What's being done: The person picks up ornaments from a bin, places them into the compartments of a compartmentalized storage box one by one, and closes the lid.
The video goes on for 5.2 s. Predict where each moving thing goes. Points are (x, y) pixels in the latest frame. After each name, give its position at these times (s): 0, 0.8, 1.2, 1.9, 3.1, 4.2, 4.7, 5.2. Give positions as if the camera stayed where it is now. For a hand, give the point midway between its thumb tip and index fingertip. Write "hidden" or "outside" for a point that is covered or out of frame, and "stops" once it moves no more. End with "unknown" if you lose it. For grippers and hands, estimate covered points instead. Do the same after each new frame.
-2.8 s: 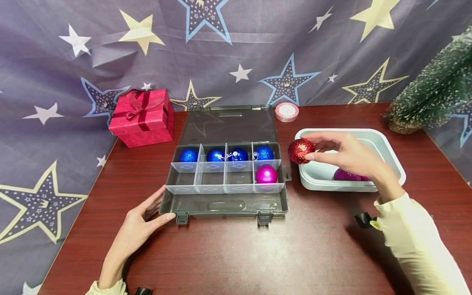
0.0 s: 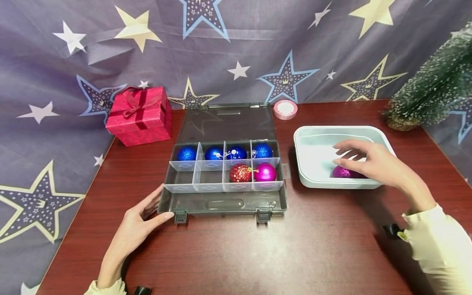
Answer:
magenta glitter ball ornament: (344, 172) (342, 171) (341, 170) (336, 159) (288, 146) (233, 152) (217, 158) (212, 175)
right hand: (329, 156) (335, 168) (334, 169) (332, 156) (286, 142) (229, 150) (213, 155) (220, 153)

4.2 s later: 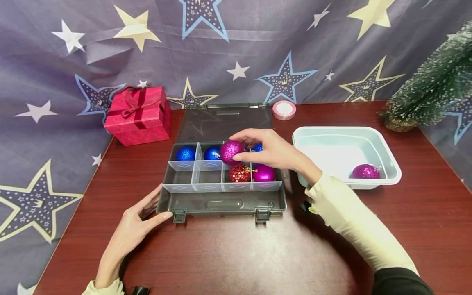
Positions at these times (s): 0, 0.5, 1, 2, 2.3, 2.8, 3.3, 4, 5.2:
magenta glitter ball ornament: (232, 152) (216, 158) (211, 175) stops
magenta glitter ball ornament: (365, 172) (365, 172) (365, 172) (365, 172) (365, 172) (365, 172) (364, 171) (351, 172) (318, 146)
right hand: (228, 150) (212, 155) (219, 153) (316, 150) (338, 155) (354, 157) (359, 166) (345, 172) (317, 145)

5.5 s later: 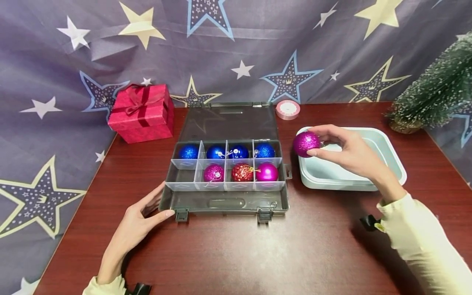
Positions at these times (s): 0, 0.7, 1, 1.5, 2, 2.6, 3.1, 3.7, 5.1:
magenta glitter ball ornament: (307, 144) (266, 144) (248, 145) (225, 148) (212, 150) (191, 159) (186, 174) stops
right hand: (304, 143) (262, 142) (243, 144) (220, 147) (206, 149) (186, 157) (183, 157) (213, 147) (274, 97)

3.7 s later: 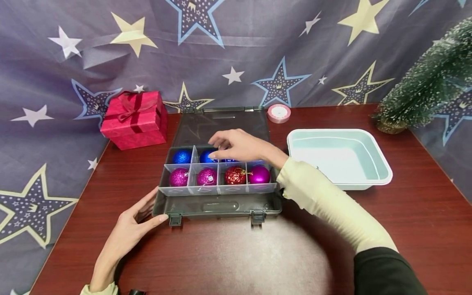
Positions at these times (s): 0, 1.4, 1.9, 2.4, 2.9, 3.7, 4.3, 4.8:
translucent gray storage box lid: (223, 125) (223, 125) (223, 127) (223, 127) (223, 126) (221, 112) (214, 109) (213, 131)
left hand: (159, 199) (156, 116) (165, 115) (165, 116) (163, 116) (151, 107) (136, 115) (132, 139)
right hand: (206, 150) (264, 102) (263, 106) (264, 107) (264, 104) (269, 93) (278, 98) (275, 125)

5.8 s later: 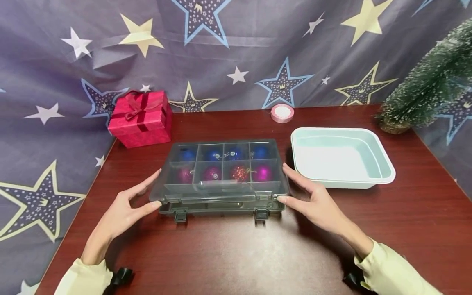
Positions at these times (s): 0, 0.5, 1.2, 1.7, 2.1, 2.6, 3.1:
left hand: (157, 186) (162, 194) (163, 196) (165, 197) (170, 202) (168, 199) unknown
right hand: (276, 182) (274, 194) (273, 197) (273, 197) (269, 200) (267, 196) unknown

